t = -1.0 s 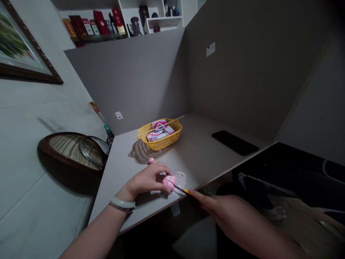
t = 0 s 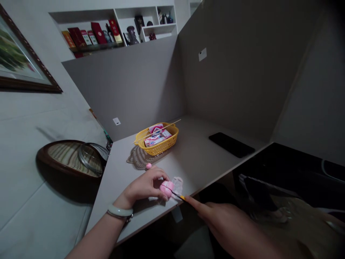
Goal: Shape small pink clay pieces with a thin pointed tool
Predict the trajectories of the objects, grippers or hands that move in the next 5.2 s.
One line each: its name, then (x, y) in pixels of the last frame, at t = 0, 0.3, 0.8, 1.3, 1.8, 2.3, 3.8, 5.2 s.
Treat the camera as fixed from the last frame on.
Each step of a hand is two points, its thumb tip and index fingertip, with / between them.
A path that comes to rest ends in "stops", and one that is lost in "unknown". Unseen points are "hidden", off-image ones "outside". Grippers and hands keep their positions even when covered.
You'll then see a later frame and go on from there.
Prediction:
small knife with yellow handle: (180, 196) (179, 197) (183, 196) (178, 194) (172, 190) (173, 190) (178, 193) (172, 190)
right hand: (211, 221)/(183, 198) (206, 219)/(181, 198) (207, 213)/(183, 197) (207, 214)/(181, 197) (203, 211)/(178, 192) (200, 208)/(177, 190) (203, 208)/(181, 193) (199, 207)/(177, 191)

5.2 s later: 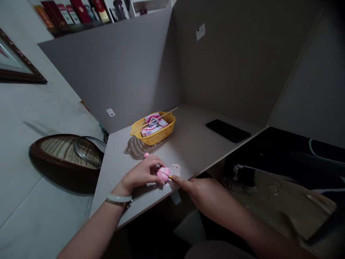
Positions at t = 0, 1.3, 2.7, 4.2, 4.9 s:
small knife with yellow handle: (170, 176) (172, 179) (178, 180) (167, 176) (177, 182)
right hand: (196, 190)/(174, 176) (198, 192)/(176, 178) (204, 194)/(178, 180) (195, 190)/(173, 176) (204, 194)/(178, 182)

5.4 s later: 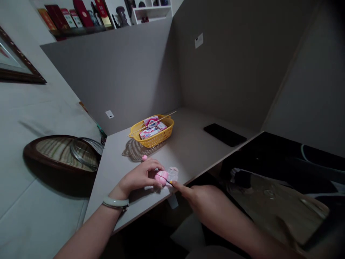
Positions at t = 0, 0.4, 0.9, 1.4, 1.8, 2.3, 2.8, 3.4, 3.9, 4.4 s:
right hand: (197, 199)/(173, 182) (201, 198)/(176, 184) (195, 196)/(173, 182) (195, 196)/(173, 182) (191, 194)/(171, 181) (196, 197)/(173, 185) (198, 196)/(175, 184) (189, 193)/(170, 180) (193, 195)/(172, 183) (196, 194)/(174, 186)

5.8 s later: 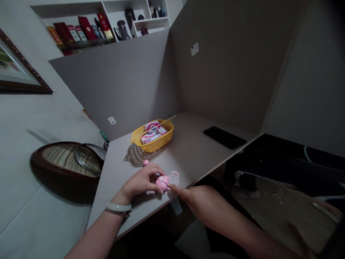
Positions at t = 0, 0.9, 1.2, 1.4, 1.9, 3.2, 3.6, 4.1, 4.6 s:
small knife with yellow handle: (168, 186) (166, 184) (170, 185) (173, 187) (175, 188) (168, 185) (168, 185) (173, 188) (169, 185)
right hand: (190, 197)/(171, 186) (188, 196)/(170, 185) (192, 196)/(174, 185) (193, 197)/(174, 188) (195, 198)/(175, 190) (190, 198)/(169, 185) (193, 205)/(170, 185) (204, 210)/(175, 188) (195, 201)/(172, 184)

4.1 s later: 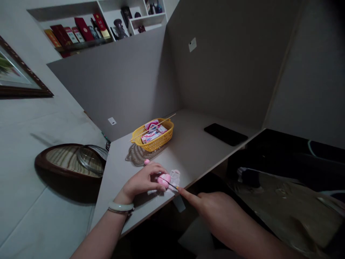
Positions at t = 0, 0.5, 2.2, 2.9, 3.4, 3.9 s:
small knife with yellow handle: (174, 187) (170, 184) (167, 183) (171, 184) (167, 183) hidden
right hand: (205, 208)/(176, 187) (196, 199)/(173, 183) (190, 196)/(169, 181) (191, 195)/(171, 184) (187, 194)/(168, 183) unknown

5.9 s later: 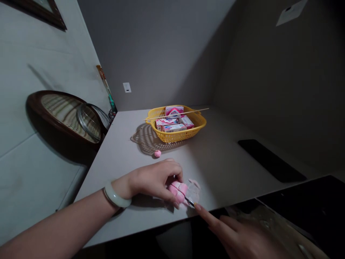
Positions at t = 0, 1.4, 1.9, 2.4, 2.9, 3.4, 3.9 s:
small knife with yellow handle: (190, 202) (189, 203) (190, 204) (192, 204) (194, 205) (184, 197) (187, 201)
left hand: (180, 209)/(179, 187) (179, 212)/(179, 187) (180, 212)/(179, 188) (182, 216)/(180, 190) (181, 213)/(180, 188) (184, 213)/(180, 187) (184, 215)/(180, 187)

